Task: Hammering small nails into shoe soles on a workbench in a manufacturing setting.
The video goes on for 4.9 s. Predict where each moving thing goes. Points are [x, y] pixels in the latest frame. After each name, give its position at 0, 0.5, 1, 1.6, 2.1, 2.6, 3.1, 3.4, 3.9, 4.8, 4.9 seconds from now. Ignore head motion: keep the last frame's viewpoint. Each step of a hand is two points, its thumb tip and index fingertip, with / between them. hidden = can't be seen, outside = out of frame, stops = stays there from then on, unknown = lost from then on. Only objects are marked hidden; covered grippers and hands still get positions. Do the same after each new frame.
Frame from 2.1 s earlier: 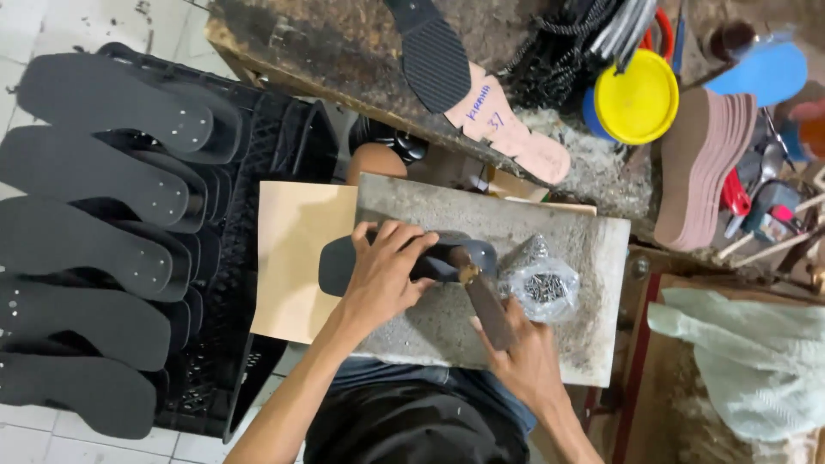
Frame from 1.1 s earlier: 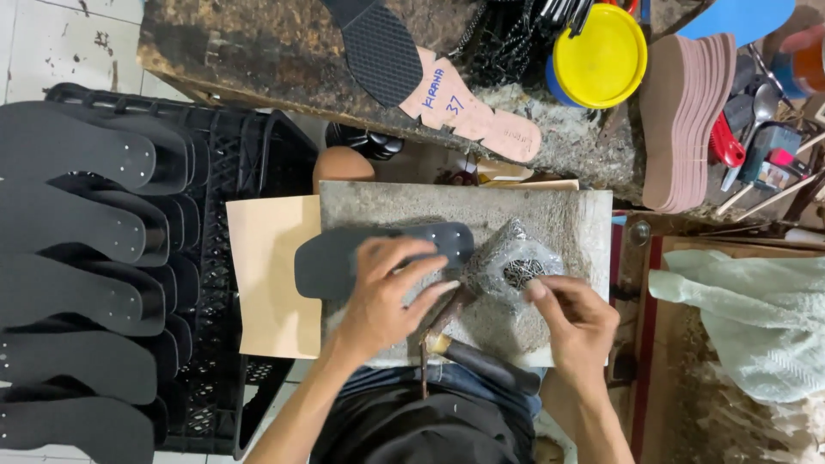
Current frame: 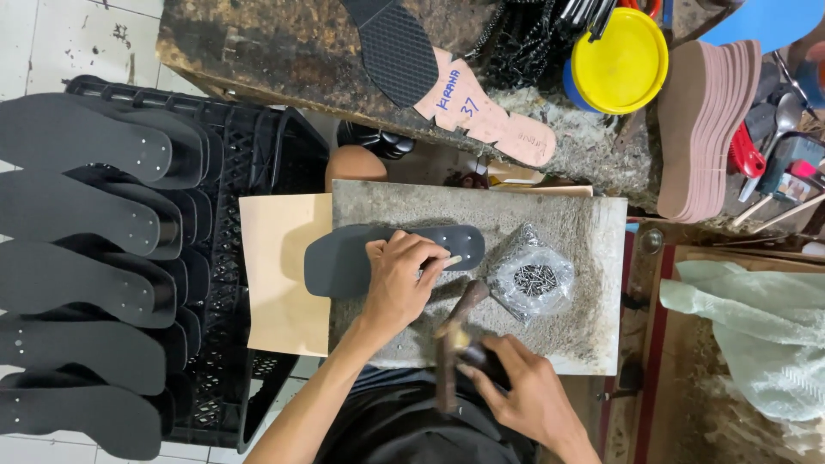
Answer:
hammer with dark handle: [464, 348] [512, 312] [507, 307] [502, 300] [539, 325] [454, 340] [440, 344] stops
black heeled shoe sole: [391, 256] [388, 256] [385, 259] [387, 256] [383, 259] [370, 251] [387, 304] [246, 331] [37, 374] [56, 355] [56, 355]
black heeled shoe sole: [391, 43] [391, 43] [391, 43] [391, 43] [391, 43] [391, 43] [391, 43] [391, 43] [391, 43] [368, 9] outside
left hand: [443, 259]/[445, 261] [432, 256]/[442, 265] [439, 268]/[444, 262] [416, 272]/[414, 229] [412, 273]/[409, 232] [401, 266]/[397, 232] [352, 333]/[348, 314] [257, 386]/[266, 375] [73, 389]/[68, 389] [261, 310]/[235, 290] [304, 288]/[284, 262]
right hand: [471, 372]/[480, 347] [490, 340]/[500, 321] [492, 334]/[502, 297] [495, 331]/[509, 320] [515, 334]/[515, 324] [463, 359]/[483, 340] [442, 319]/[441, 294] [312, 391]/[313, 356] [117, 397]/[92, 371] [358, 90]/[388, 23] [356, 85]/[393, 13]

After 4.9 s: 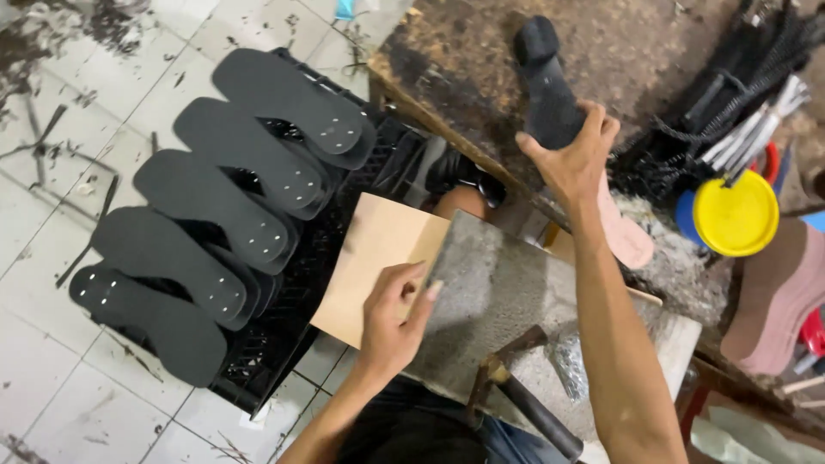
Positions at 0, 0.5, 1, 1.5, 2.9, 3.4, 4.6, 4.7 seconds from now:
hammer with dark handle: [511, 387] [511, 387] [511, 387] [511, 387] [511, 387] [511, 387] [518, 407] [531, 408]
black heeled shoe sole: [548, 88] [497, 315] [515, 418] [517, 422] [493, 306] stops
small metal nail: hidden hidden hidden hidden hidden [622, 365] [557, 314] [558, 316]
left hand: [431, 291]/[425, 263] [461, 253]/[507, 245] [534, 367]/[534, 369] [533, 377]/[521, 372] [540, 343]/[539, 322] [540, 340]/[554, 313] [552, 311]/[553, 314] [554, 312]/[552, 315]
right hand: [521, 148]/[580, 109] [481, 402]/[548, 357] [558, 382]/[567, 346] [555, 382]/[564, 343] [598, 374]/[596, 368] [628, 382]/[632, 365] [511, 428]/[526, 409] [532, 434]/[541, 411]

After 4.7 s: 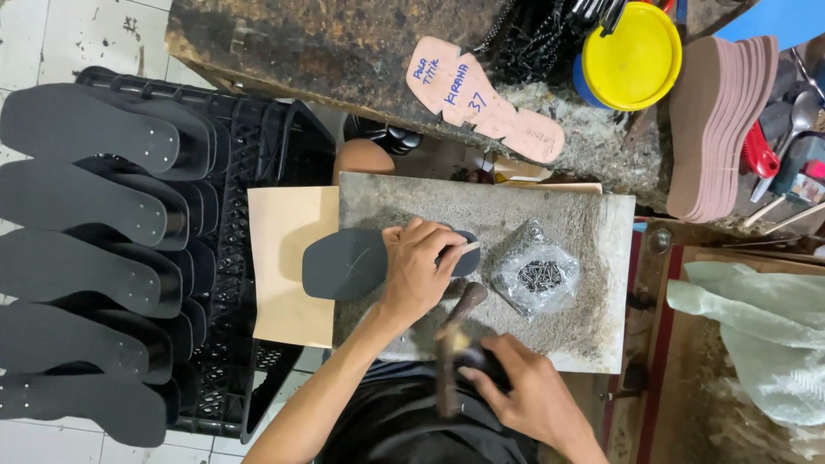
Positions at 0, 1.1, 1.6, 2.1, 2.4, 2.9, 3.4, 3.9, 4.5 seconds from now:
hammer with dark handle: [464, 351] [515, 280] [633, 373] [494, 295] [481, 302] [464, 352] stops
small metal nail: hidden hidden hidden hidden hidden hidden [528, 272] [504, 308] [472, 266]
left hand: [463, 244]/[462, 247] [459, 244]/[458, 250] [451, 277]/[444, 233] [440, 280]/[444, 230] [442, 281]/[443, 232] [439, 268]/[466, 244] [448, 275]/[452, 248] [499, 312]/[510, 313] [471, 273]/[465, 269]
right hand: [473, 374]/[480, 347] [505, 309]/[516, 271] [603, 396]/[595, 349] [494, 311]/[494, 280] [483, 313]/[475, 273] [493, 354]/[502, 336] [536, 277]/[537, 274] [505, 321]/[510, 309] [473, 359]/[490, 328]

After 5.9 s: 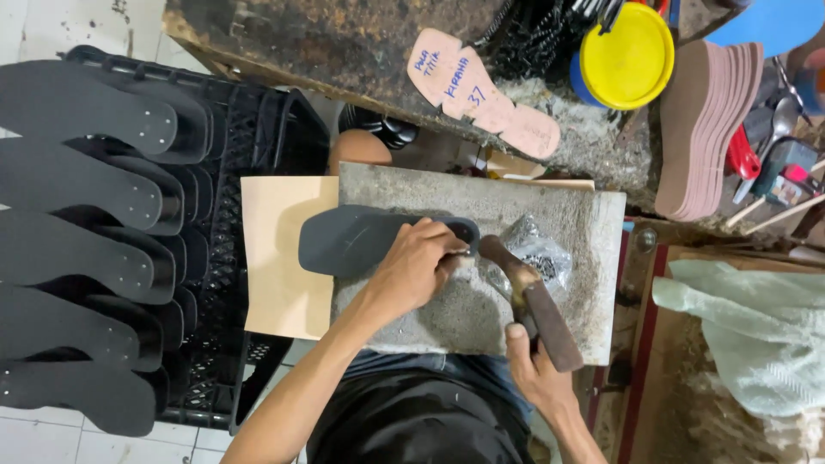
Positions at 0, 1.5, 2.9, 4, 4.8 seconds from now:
hammer with dark handle: [528, 299] [490, 290] [464, 355] [499, 340] [489, 278]
black heeled shoe sole: [387, 240] [388, 244] [401, 258] [390, 253] [376, 256]
small metal nail: hidden hidden [550, 289] [453, 241] [439, 240]
left hand: [460, 260]/[463, 253] [433, 261]/[442, 217] [437, 283]/[434, 242] [448, 244]/[446, 246] [430, 239]/[428, 259]
right hand: [516, 330]/[519, 314] [484, 315]/[492, 301] [543, 293]/[551, 284] [492, 367]/[497, 344] [488, 305]/[496, 266]

